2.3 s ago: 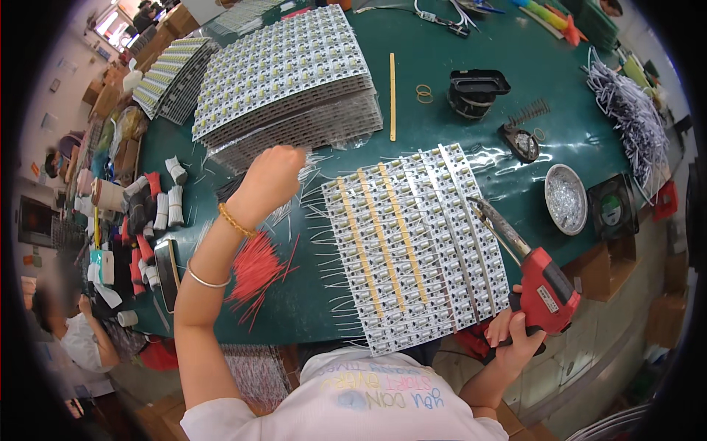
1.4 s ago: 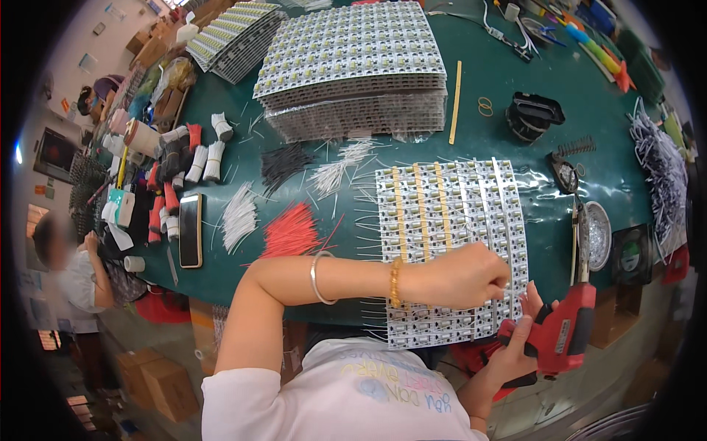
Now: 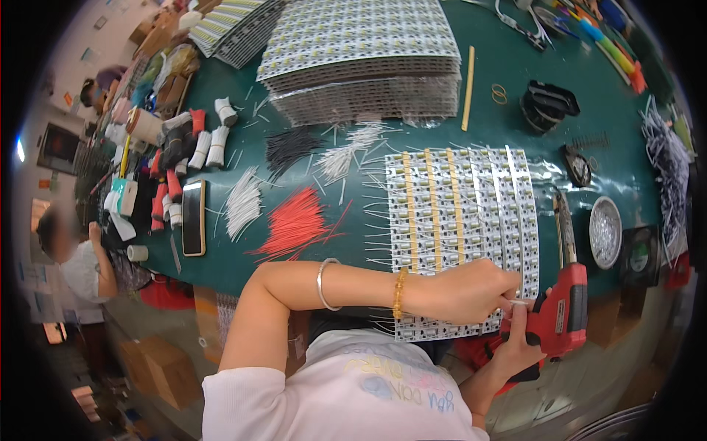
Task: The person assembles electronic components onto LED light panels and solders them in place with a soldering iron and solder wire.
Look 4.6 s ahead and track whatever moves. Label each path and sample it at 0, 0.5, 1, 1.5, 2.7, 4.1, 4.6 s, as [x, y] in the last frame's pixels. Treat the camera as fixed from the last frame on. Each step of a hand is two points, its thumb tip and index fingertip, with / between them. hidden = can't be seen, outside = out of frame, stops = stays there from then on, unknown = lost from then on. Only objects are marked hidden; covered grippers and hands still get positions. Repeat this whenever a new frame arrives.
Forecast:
red soldering gun: [563, 305] [559, 296] [555, 291] [573, 301] [553, 287] [553, 303] [555, 302]
bunch of short white wires: [519, 301] [518, 295] [508, 282] [469, 174] [487, 191] [492, 195] [490, 197]
left hand: [503, 309]/[500, 300] [501, 298]/[499, 291] [497, 282]/[494, 276] [476, 174]/[468, 174] [486, 194]/[480, 192] [490, 200]/[481, 201] [491, 200]/[480, 201]
right hand: [519, 306]/[549, 291] [518, 300]/[530, 296] [516, 297]/[524, 295] [548, 310]/[559, 291] [531, 306]/[539, 289] [529, 324]/[533, 307] [534, 319]/[530, 306]

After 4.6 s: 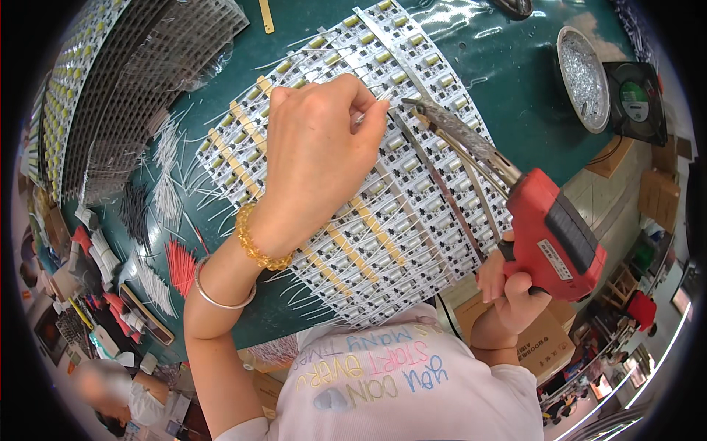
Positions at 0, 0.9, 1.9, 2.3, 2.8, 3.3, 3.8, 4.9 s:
red soldering gun: [548, 227] [548, 234] [542, 236] [550, 241] [560, 254] [543, 251] [549, 255] [533, 256]
bunch of short white wires: [377, 104] [380, 122] [383, 115] [386, 115] [391, 123] [391, 126] [387, 126] [396, 141]
left hand: [380, 109]/[363, 118] [377, 125]/[371, 127] [383, 130]/[367, 137] [385, 128]/[369, 137] [380, 128]/[374, 134] [390, 135]/[374, 143] [390, 132]/[375, 137] [398, 148]/[384, 152]
right hand: [522, 278]/[512, 228] [527, 276]/[519, 224] [505, 289]/[507, 239] [513, 290]/[511, 240] [526, 304]/[525, 241] [520, 302]/[509, 241] [510, 303]/[507, 248] [507, 299]/[497, 250]

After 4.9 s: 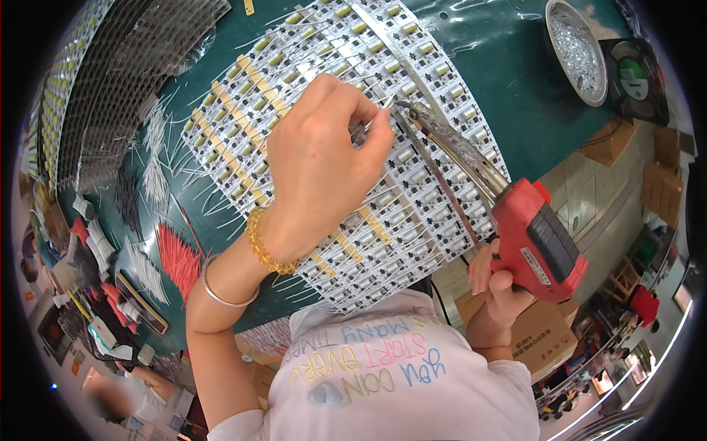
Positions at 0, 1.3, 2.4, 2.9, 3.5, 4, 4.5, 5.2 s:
red soldering gun: [532, 235] [545, 239] [543, 246] [543, 247] [551, 255] [537, 254] stops
bunch of short white wires: [380, 111] [379, 111] [382, 125] [380, 125] [401, 129] stops
left hand: [383, 118]/[368, 123] [383, 114]/[366, 121] [386, 127]/[370, 130] [385, 128]/[370, 129] [394, 133]/[382, 133] stops
right hand: [504, 281]/[494, 230] [515, 285]/[506, 223] [518, 296]/[506, 240] [505, 293]/[505, 246] [524, 301]/[514, 238] [513, 301]/[501, 243] [496, 299]/[495, 246] [506, 302]/[498, 247]

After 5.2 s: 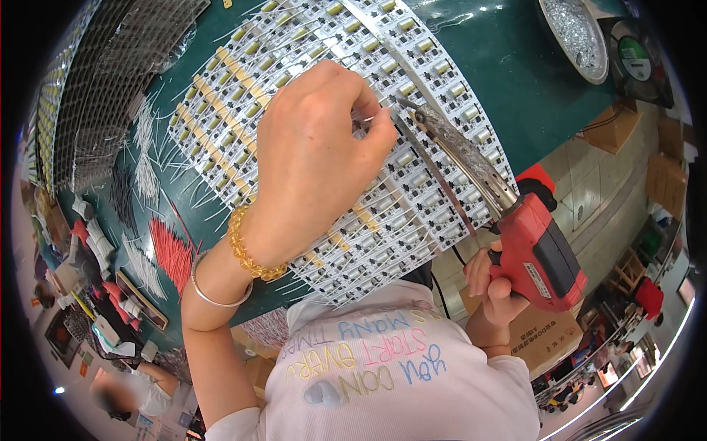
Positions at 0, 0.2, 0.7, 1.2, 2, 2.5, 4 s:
red soldering gun: [535, 247] [529, 247] [528, 248] [535, 250] [508, 257] [507, 258] [537, 260]
long thin metal strip: [405, 130] [405, 130] [405, 130] [405, 130] [409, 134] [402, 124] [395, 97]
left hand: [372, 114]/[360, 112] [372, 113]/[358, 112] [373, 111]/[356, 110] [371, 110]/[354, 109] [387, 153]/[403, 134] [389, 157]/[402, 137] [146, 101]/[142, 92]
right hand: [504, 294]/[497, 235] [497, 290]/[492, 236] [488, 290]/[490, 235] [503, 291]/[496, 228] [467, 230]/[471, 219] [467, 228]/[472, 223] [501, 236]/[502, 222]

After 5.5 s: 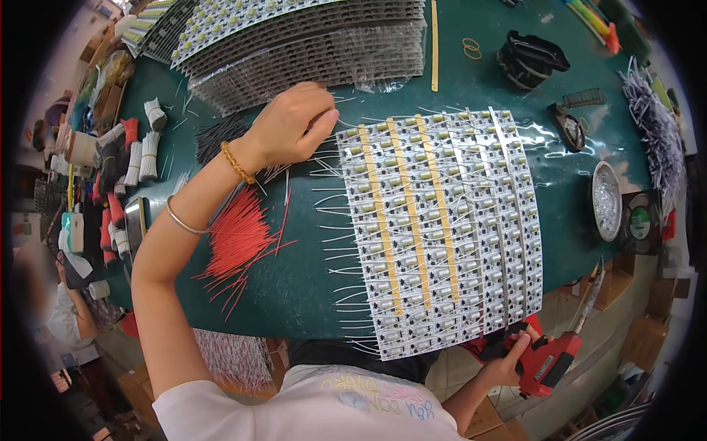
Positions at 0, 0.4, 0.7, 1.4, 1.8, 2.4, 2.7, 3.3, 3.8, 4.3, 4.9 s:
red soldering gun: [550, 358] [551, 358] [553, 354] [550, 362] [545, 371] [552, 373] [553, 366] [553, 367] [551, 363] [550, 359] [555, 341]
bunch of short white wires: [331, 108] [337, 106] [290, 101] [301, 114] [291, 90] [504, 222] [473, 222] [474, 222] [491, 231] [495, 231] [505, 312]
left hand: [332, 117]/[319, 119] [335, 119]/[322, 124] [284, 86]/[293, 77] [295, 111]/[297, 107] [285, 97]/[282, 94] [483, 217]/[488, 213] [453, 212]/[461, 209] [458, 227]/[458, 220] [484, 236]/[474, 242] [489, 235]/[482, 244] [495, 319]/[485, 313]
right hand: [527, 337]/[547, 335] [528, 337]/[547, 335] [530, 334]/[548, 330] [524, 339]/[545, 336] [517, 347]/[543, 342] [521, 372]/[542, 342] [524, 368]/[543, 338] [522, 365]/[545, 340] [516, 357]/[542, 334] [515, 353]/[539, 332] [500, 340]/[535, 314]

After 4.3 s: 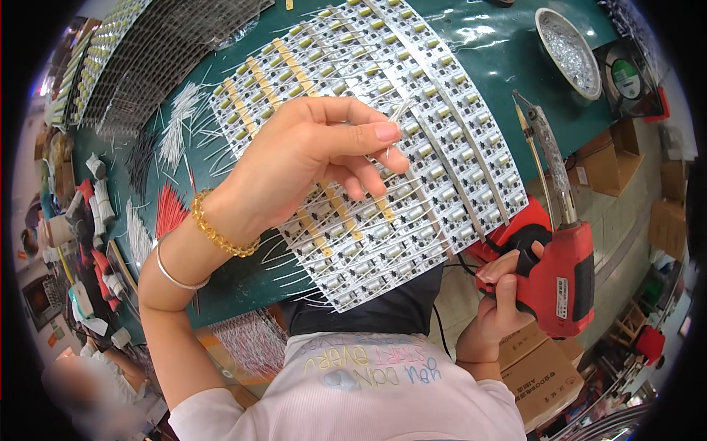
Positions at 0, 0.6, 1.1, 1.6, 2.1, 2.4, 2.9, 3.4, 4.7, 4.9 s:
red soldering gun: [560, 271] [560, 246] [580, 256] [557, 290] [568, 241] [566, 245] [567, 241] [578, 281] [552, 256] [553, 257]
bunch of short white wires: [398, 115] [464, 219] [473, 239] [480, 216] [483, 247] [479, 239] [467, 225] [407, 106] [409, 116] [413, 114]
left hand: [386, 121]/[390, 138] [450, 232]/[435, 227] [460, 251]/[449, 244] [477, 221]/[472, 229] [473, 251]/[462, 261] [471, 246]/[459, 249] [451, 230]/[441, 229] [396, 109]/[384, 107] [398, 116]/[384, 106] [396, 111]/[386, 100]
right hand: [508, 271]/[536, 236] [480, 258]/[520, 213] [502, 241]/[508, 233] [484, 255]/[496, 241] [485, 251]/[521, 204] [476, 246]/[523, 203] [483, 243]/[525, 205] [540, 323]/[550, 246] [525, 294]/[513, 243] [531, 300]/[515, 243]

